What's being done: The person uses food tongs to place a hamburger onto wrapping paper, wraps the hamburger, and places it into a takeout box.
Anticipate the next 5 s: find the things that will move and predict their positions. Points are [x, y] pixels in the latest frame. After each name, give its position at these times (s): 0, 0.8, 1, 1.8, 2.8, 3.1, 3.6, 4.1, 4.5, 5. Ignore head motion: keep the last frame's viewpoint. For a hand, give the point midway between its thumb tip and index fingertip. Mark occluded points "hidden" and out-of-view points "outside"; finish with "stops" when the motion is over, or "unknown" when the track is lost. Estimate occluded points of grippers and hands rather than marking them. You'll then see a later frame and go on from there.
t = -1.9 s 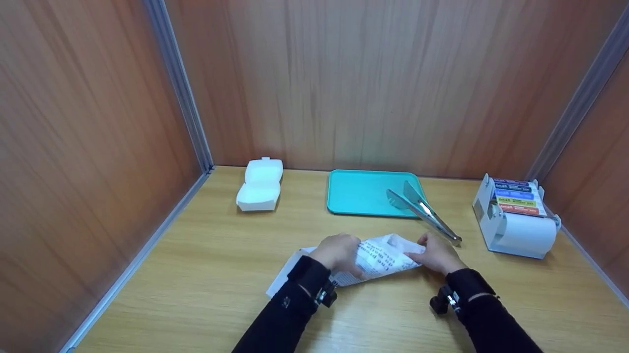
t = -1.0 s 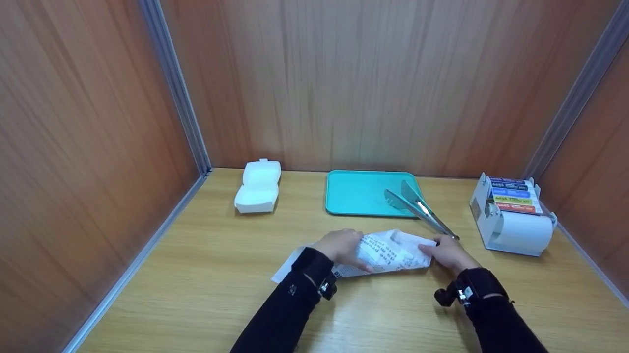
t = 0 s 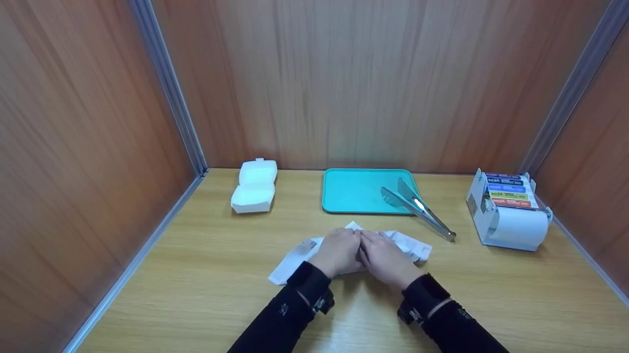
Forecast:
left hand: [359, 250] [363, 255] [363, 256] [360, 263] [361, 260] [361, 259] [362, 260] [360, 260] [359, 264] [361, 257]
right hand: [352, 240] [391, 228] [411, 240] [411, 233] [416, 232] [406, 239] [403, 239] [401, 235] [387, 236] [361, 244]

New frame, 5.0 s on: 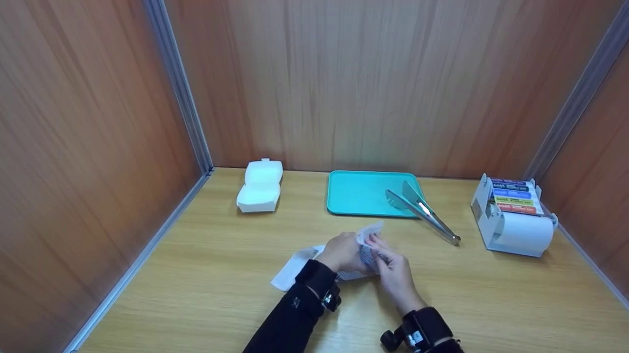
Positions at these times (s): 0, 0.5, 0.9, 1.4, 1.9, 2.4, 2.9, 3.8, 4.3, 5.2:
hamburger in printed white wrapping paper: [361, 255] [355, 254] [349, 258] [349, 258] stops
left hand: [366, 259] [362, 245] [347, 246] [346, 248] [343, 250] [347, 247] [353, 255] [363, 252] [364, 256] [362, 258]
right hand: [366, 246] [355, 257] [357, 258] [355, 258] [349, 260] [345, 267] [366, 250] [366, 228] [368, 228] [369, 232]

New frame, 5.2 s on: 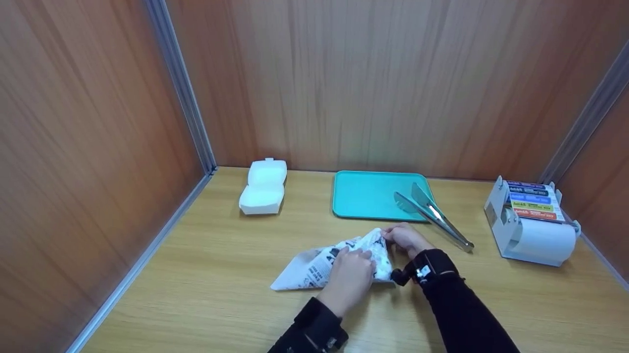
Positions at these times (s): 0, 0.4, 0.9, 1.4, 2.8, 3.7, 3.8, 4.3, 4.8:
left hand: [368, 266] [369, 264] [368, 265] [369, 266] [365, 264] [354, 254] [352, 255] [349, 254] [347, 257]
right hand: [377, 238] [387, 245] [390, 282] [397, 288] [372, 251] [374, 247] [375, 244] stops

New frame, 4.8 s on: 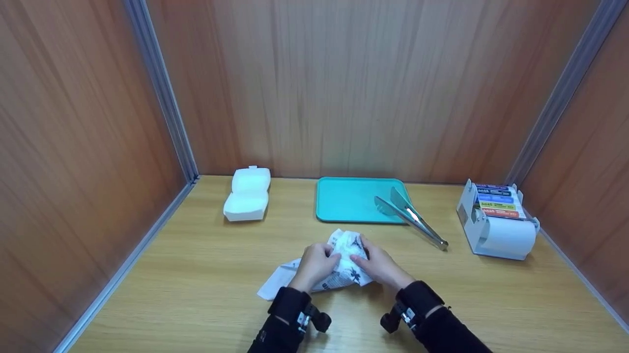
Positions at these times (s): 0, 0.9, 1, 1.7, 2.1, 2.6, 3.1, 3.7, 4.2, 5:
hamburger in printed white wrapping paper: [342, 262] [333, 263] [332, 263] [326, 263] [325, 259] [332, 256] [330, 256] [330, 250] [333, 246] [335, 246]
left hand: [331, 258] [327, 260] [319, 255] [273, 270] [267, 267] [288, 235] [284, 225] [313, 247] [323, 242] [325, 243]
right hand: [353, 245] [330, 255] [330, 255] [329, 256] [331, 252] [331, 253] [332, 251] [332, 245] stops

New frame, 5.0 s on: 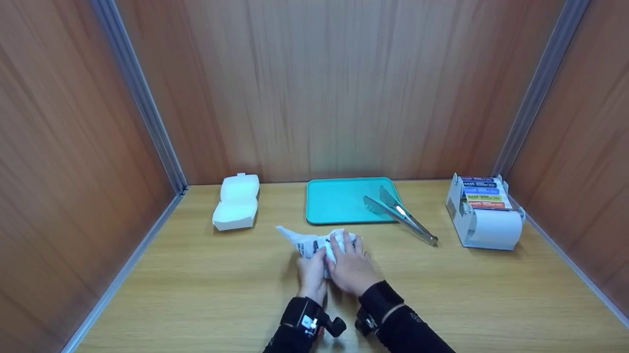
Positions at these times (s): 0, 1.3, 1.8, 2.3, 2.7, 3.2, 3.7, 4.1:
hamburger in printed white wrapping paper: [325, 249] [345, 251] [346, 251] [326, 254] [317, 255] [319, 252] stops
left hand: [315, 246] [333, 244] [331, 244] [299, 244] [259, 244] [292, 249] [291, 248] [298, 239]
right hand: [324, 247] [343, 247] [343, 238] [330, 257] [329, 257] [325, 255] stops

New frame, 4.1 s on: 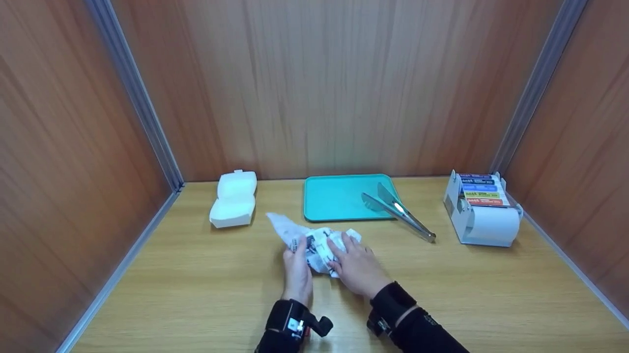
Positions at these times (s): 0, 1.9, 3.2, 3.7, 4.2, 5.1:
hamburger in printed white wrapping paper: [320, 249] [346, 248] [339, 244] [337, 248] stops
left hand: [296, 237] [344, 236] [342, 248] [337, 253] stops
right hand: [322, 252] [345, 232] [348, 258] [346, 249] [353, 233] [348, 230]

